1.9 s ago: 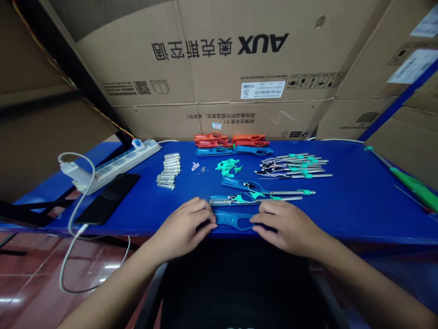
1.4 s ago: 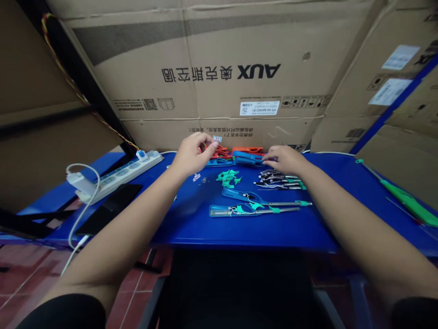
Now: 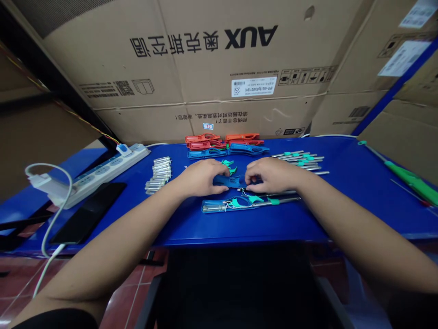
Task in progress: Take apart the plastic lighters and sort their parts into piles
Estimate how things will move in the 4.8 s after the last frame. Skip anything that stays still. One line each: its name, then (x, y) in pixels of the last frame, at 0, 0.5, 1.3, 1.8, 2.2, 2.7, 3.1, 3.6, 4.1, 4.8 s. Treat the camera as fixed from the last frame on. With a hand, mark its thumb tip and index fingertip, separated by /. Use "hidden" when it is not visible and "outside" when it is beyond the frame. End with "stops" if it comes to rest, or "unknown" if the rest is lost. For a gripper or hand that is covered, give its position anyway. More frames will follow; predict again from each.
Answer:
blue lighter shell half: (230, 206) (229, 206) (229, 213) (225, 216) (224, 217) (223, 214) (222, 213) (221, 213) (221, 211) (215, 220)
blue lighter shell half: (233, 183) (222, 185) stops
metal lighter nozzle tube with wires: (275, 202) (275, 202) (275, 202) (270, 204) stops
green lighter trigger: (235, 204) (235, 204) (235, 204) (235, 210) (235, 210) (234, 206) (223, 167) hidden hidden hidden
green lighter trigger: (254, 198) (253, 197) (253, 196) (237, 177) (242, 170) (231, 171) hidden hidden hidden hidden
clear lighter fuel tank: (214, 207) (214, 207) (214, 207) (209, 222) (209, 223) (208, 219) (208, 216) stops
left hand: (226, 188)/(228, 179) (220, 214)/(222, 202) (235, 204)/(244, 203) (234, 214)/(240, 211) (234, 214)/(244, 213) (232, 210)/(237, 211) (224, 168)/(226, 166) (215, 214)/(217, 209) (211, 216)/(213, 212) (200, 215)/(204, 214)
right hand: (250, 188)/(251, 189) (242, 208)/(245, 207) (261, 196)/(259, 194) (244, 180)/(247, 179) (245, 175)/(251, 176) (236, 182)/(235, 184) (237, 192)/(241, 194) (232, 208)/(232, 208) (230, 201)/(234, 200) (228, 215)/(230, 219)

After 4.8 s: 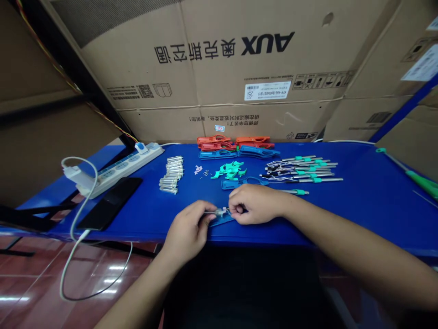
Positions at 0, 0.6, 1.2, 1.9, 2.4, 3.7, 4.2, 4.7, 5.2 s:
blue lighter shell half: (224, 218) (223, 217) (224, 214) (227, 212) (231, 212) (222, 219) (236, 221) (223, 197) (224, 150)
metal lighter nozzle tube with wires: (278, 205) (278, 205) (278, 205) (278, 205) (265, 209) (284, 203) (288, 206) (307, 188) (311, 186)
metal lighter nozzle tube with wires: (285, 191) (285, 191) (285, 191) (285, 191) (285, 191) (283, 199) (287, 202) (305, 184) (310, 182)
clear lighter fuel tank: (217, 212) (212, 212) (217, 231) (164, 197) (165, 197) (165, 197) (165, 197) hidden hidden
left hand: (211, 213)/(215, 212) (211, 214)/(216, 212) (211, 226)/(221, 227) (170, 198)/(171, 194) (221, 222)/(221, 208) (209, 230)/(214, 217) (238, 229)/(239, 209) (220, 190)/(221, 187) (223, 146)/(223, 143)
right hand: (237, 214)/(240, 218) (228, 212)/(224, 215) (227, 200)/(232, 205) (203, 166)/(201, 168) (275, 211)/(268, 207) (299, 205)/(293, 200) (307, 208)/(294, 201) (325, 191)/(319, 183) (326, 192)/(319, 182)

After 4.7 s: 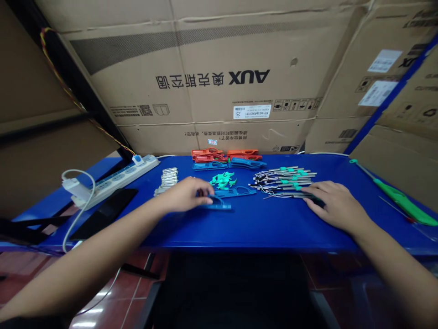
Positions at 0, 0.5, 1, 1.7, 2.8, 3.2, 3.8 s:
blue lighter shell half: (215, 205) (216, 161) hidden hidden hidden hidden hidden
blue lighter shell half: (235, 192) (235, 192) (238, 196) (218, 165) hidden hidden hidden
stack of blue lighter shells: (210, 166) (210, 166) (210, 166) (210, 166) (210, 166) (207, 172) (202, 172)
left hand: (212, 198)/(212, 195) (215, 157)/(216, 155) (229, 197)/(230, 198) (209, 174)/(209, 173) (198, 151)/(197, 159) (204, 165)/(196, 169) (191, 164)/(188, 166)
right hand: (305, 198)/(301, 191) (306, 199)/(301, 190) (306, 199)/(301, 190) (305, 193)/(301, 189) (212, 188)/(211, 177) (214, 183)/(212, 179) (212, 181)/(206, 179)

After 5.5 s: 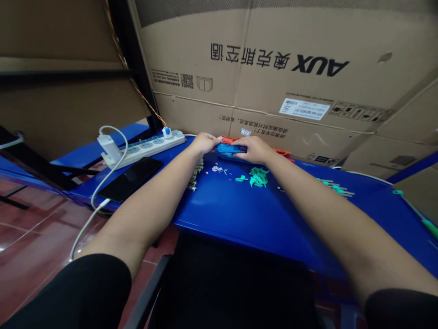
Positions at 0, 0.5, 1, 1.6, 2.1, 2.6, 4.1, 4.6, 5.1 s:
stack of blue lighter shells: (230, 151) (232, 154) (233, 154) (231, 157) (235, 160) (236, 157) (234, 154) stops
left hand: (224, 138)/(220, 148) (227, 152)/(219, 157) (226, 147)/(221, 156) (220, 164)/(223, 161) (231, 164)/(221, 166) (226, 159)/(222, 159) (217, 162)/(218, 161) stops
right hand: (234, 156)/(229, 148) (234, 160)/(233, 153) (234, 158)/(239, 152) (234, 166)/(232, 166) (242, 170)/(242, 169) (246, 164)/(246, 166) (235, 171)/(232, 168) (224, 177)/(216, 175) (228, 177)/(223, 175)

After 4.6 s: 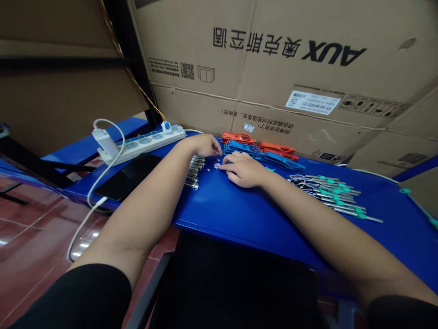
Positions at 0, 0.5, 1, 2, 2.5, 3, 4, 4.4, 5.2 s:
left hand: (217, 155)/(221, 156) (217, 155)/(222, 155) (219, 155)/(221, 156) (223, 149)/(223, 149) (223, 149)/(224, 149) (223, 149)/(224, 149) (227, 162)/(226, 161) (223, 151)/(222, 154) (220, 139)/(219, 141)
right hand: (227, 173)/(218, 171) (231, 174)/(225, 172) (230, 173)/(224, 170) (239, 173)/(249, 174) (228, 160)/(240, 165) (220, 165)/(233, 170) (231, 172)/(225, 170) (228, 167)/(226, 166) (213, 161)/(215, 161)

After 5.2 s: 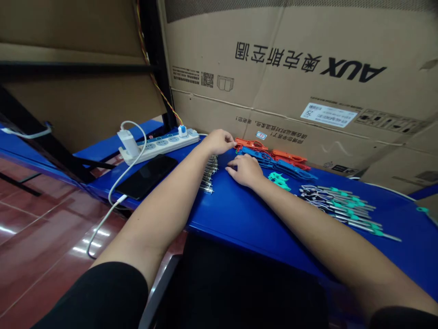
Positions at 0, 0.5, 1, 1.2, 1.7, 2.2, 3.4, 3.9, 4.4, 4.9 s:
stack of blue lighter shells: (255, 154) (255, 154) (255, 154) (255, 154) (255, 154) (255, 154) (255, 154) (260, 157) (269, 160) (269, 160)
left hand: (234, 146)/(232, 147) (234, 174)/(238, 167) (233, 175)/(235, 170) (234, 173)/(235, 170) (230, 169)/(231, 169) (248, 158)/(239, 162) (280, 166)/(275, 167) (244, 151)/(243, 146) (248, 150)/(247, 151) (268, 235)/(268, 229)
right hand: (226, 167)/(227, 166) (245, 176)/(239, 172) (240, 177)/(237, 174) (245, 173)/(243, 172) (236, 169)/(244, 173) (266, 155)/(268, 168) (354, 186)/(349, 185) (314, 177)/(308, 174) (345, 173)/(338, 171) (352, 208)/(348, 209)

